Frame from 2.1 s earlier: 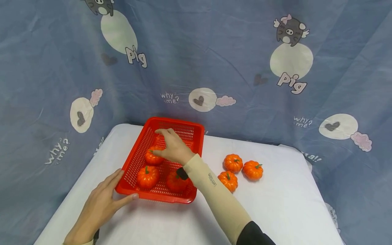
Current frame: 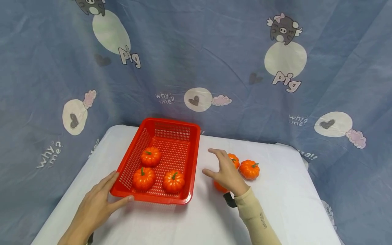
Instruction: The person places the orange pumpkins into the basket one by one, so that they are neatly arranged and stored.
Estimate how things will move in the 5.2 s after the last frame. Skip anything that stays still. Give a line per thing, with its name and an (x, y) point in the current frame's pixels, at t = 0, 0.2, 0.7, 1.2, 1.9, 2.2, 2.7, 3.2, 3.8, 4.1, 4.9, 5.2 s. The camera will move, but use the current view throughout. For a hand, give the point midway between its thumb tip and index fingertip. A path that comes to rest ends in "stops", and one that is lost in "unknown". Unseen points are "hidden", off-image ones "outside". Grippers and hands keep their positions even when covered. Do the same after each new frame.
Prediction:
small orange pumpkin: (221, 185) (221, 185) (221, 185) (221, 185) (223, 181) (222, 179) (221, 176) (219, 170) (210, 159) (206, 155) (189, 151) (184, 153)
right hand: (199, 160) (204, 162) (216, 171) (218, 178) (219, 180) (218, 178) (218, 175) (216, 170) (205, 158) (200, 155) (184, 150) (179, 151)

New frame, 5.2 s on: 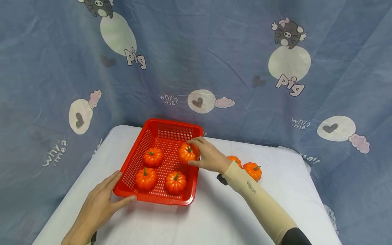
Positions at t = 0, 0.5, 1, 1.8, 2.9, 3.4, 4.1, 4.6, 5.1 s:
small orange pumpkin: (189, 154) (185, 155) (182, 160) (180, 161) stops
right hand: (182, 152) (177, 153) (174, 159) (173, 161) (173, 161) (173, 158) (178, 152) (192, 150) (212, 151)

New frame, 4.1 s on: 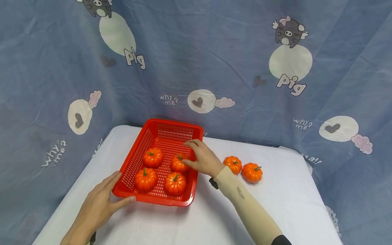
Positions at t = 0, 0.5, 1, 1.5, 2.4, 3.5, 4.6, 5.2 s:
right hand: (178, 152) (192, 151) (211, 152) (230, 155) (247, 161) (247, 169) (249, 169) (251, 164)

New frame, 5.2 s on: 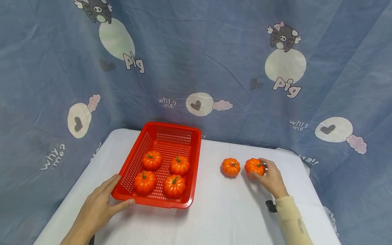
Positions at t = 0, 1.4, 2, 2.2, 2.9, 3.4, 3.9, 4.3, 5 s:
small orange pumpkin: (255, 168) (212, 154) (198, 148) (191, 146) (169, 146) (161, 139) (157, 138) stops
right hand: (249, 165) (206, 153) (192, 147) (185, 145) (162, 145) (154, 138) (151, 136) stops

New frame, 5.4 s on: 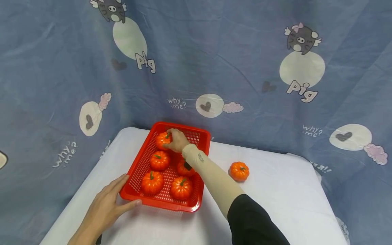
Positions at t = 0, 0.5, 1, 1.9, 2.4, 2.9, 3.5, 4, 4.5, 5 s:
small orange pumpkin: (239, 171) (239, 171) (239, 171) (239, 171) (239, 171) (239, 171) (239, 171) (241, 172) (241, 171) (245, 163)
right hand: (160, 139) (161, 141) (162, 143) (168, 137) (194, 137) (221, 146) (235, 163) (234, 168) (235, 168) (238, 160)

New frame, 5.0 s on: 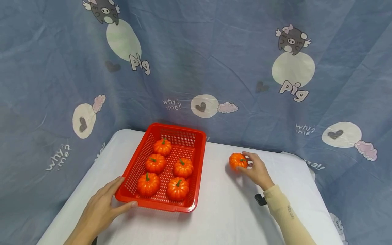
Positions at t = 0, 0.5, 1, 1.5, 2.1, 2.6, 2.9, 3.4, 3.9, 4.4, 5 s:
small orange pumpkin: (238, 162) (236, 152) (228, 147) (210, 140) (194, 137) (191, 140) (189, 142) (187, 146) (185, 149) stops
right hand: (233, 160) (231, 151) (222, 146) (203, 139) (186, 136) (184, 140) (182, 141) (180, 145) (179, 148) (179, 148) (187, 135)

